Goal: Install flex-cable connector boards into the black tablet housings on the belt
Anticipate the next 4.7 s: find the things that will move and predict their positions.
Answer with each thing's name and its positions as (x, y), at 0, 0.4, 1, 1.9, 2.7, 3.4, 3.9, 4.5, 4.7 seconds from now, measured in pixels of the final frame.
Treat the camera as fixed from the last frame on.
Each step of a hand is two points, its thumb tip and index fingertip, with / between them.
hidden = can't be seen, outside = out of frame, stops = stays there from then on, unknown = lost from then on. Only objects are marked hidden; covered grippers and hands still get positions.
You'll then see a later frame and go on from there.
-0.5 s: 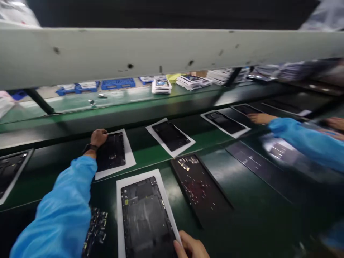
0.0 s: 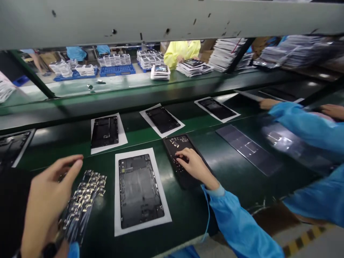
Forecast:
connector board with flex cable: hidden hidden (83, 205) (140, 191) (141, 192) (142, 194) (132, 188) (109, 176) (114, 179)
left hand: (84, 151)/(85, 149) (71, 227)/(74, 224) (83, 206)/(82, 205) (137, 189)/(135, 183) (141, 190)/(138, 186) (141, 190)/(138, 187) (130, 185)/(126, 182) (108, 179)/(102, 175) (113, 179)/(109, 173)
right hand: (177, 159)/(174, 157) (173, 157)/(174, 159) (175, 154)/(178, 152) (138, 195)/(141, 199) (142, 194)/(144, 198) (139, 194)/(143, 197) (151, 182)/(150, 182) (153, 197)/(154, 201) (153, 200)/(153, 204)

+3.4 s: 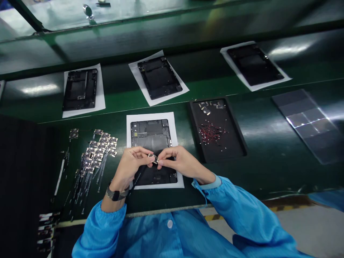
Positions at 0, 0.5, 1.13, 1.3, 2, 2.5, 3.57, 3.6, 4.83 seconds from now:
black tablet housing on white sheet: (160, 77) (160, 77) (160, 77) (160, 77) (160, 77) (160, 77) (160, 77) (160, 77) (109, 88)
connector board with flex cable: (155, 159) (145, 153) (117, 140) (121, 144) (156, 166) (161, 170) (163, 172) (163, 172) (113, 94)
left hand: (157, 159)/(153, 154) (145, 152)/(140, 148) (118, 143)/(112, 139) (125, 144)/(119, 137) (158, 166)/(153, 159) (162, 169)/(158, 166) (165, 171)/(159, 167) (165, 170)/(159, 167) (138, 120)/(138, 118)
right hand: (154, 163)/(158, 164) (170, 153)/(168, 152) (167, 164)/(167, 168) (168, 168)/(167, 171) (164, 169)/(160, 173) (163, 172)/(163, 178) (163, 171)/(164, 178) (163, 171)/(164, 178) (119, 88)/(126, 87)

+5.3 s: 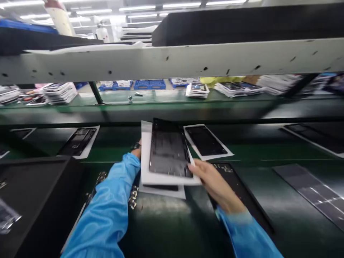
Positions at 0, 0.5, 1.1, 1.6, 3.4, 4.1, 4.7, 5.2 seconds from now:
black tablet housing on white sheet: (153, 169) (143, 142) (109, 149) stops
black tablet housing on white sheet: (169, 149) (173, 209) stops
right hand: (182, 165)/(186, 170) (194, 233)/(199, 248) (221, 191)/(217, 188) (221, 211)/(217, 207) (235, 194)/(234, 193) (175, 219)/(176, 223) (176, 215)/(176, 219) (176, 216)/(176, 220)

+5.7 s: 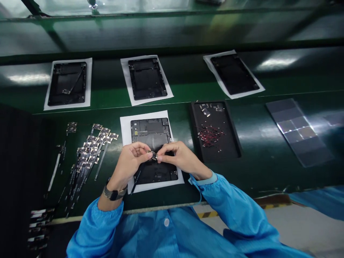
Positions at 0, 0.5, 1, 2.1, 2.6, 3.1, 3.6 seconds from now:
connector board with flex cable: (154, 156) (127, 135) (141, 141) (168, 168) (167, 170) stops
left hand: (155, 154)/(150, 151) (128, 139)/(124, 134) (144, 146)/(141, 142) (171, 168)/(166, 165) (169, 168)/(164, 166) stops
right hand: (155, 158)/(157, 160) (166, 160)/(168, 161) (169, 169)/(169, 170) (169, 170)/(170, 173) stops

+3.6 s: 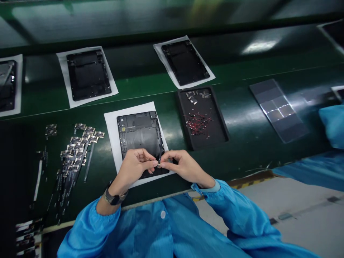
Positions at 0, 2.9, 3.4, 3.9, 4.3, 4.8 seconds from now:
connector board with flex cable: (159, 164) (18, 83) stops
left hand: (160, 163)/(155, 161) (51, 77)/(54, 72) (79, 181)/(78, 175) (78, 171)/(81, 167) (84, 153)/(85, 148) (90, 142)/(88, 143)
right hand: (158, 164)/(160, 166) (198, 118)/(192, 116) (196, 123)/(192, 120) (189, 127)/(190, 127) (198, 120)/(199, 119) (206, 119)/(208, 117)

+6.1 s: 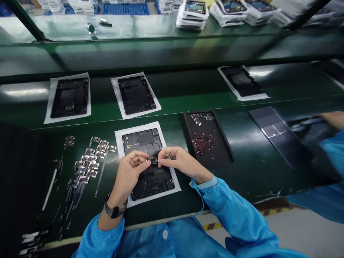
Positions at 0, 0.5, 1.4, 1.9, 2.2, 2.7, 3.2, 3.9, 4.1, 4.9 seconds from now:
connector board with flex cable: (153, 160) (153, 160) (153, 162) (154, 163) (154, 163) (155, 165) (135, 157) (138, 176) (142, 179) (161, 186)
left hand: (152, 161)/(148, 157) (153, 161)/(149, 157) (152, 162)/(150, 161) (153, 164)/(149, 161) (153, 165)/(150, 162) (155, 167)/(150, 164) (135, 160)/(129, 154) (142, 174)/(138, 170) (145, 176)/(143, 173) (162, 182)/(158, 180)
right hand: (157, 161)/(159, 163) (157, 161)/(159, 163) (157, 164)/(157, 165) (158, 164)/(159, 167) (158, 166)/(159, 168) (158, 168)/(160, 169) (162, 165)/(161, 160) (162, 178)/(159, 177) (162, 179)/(163, 182) (163, 186)/(163, 189)

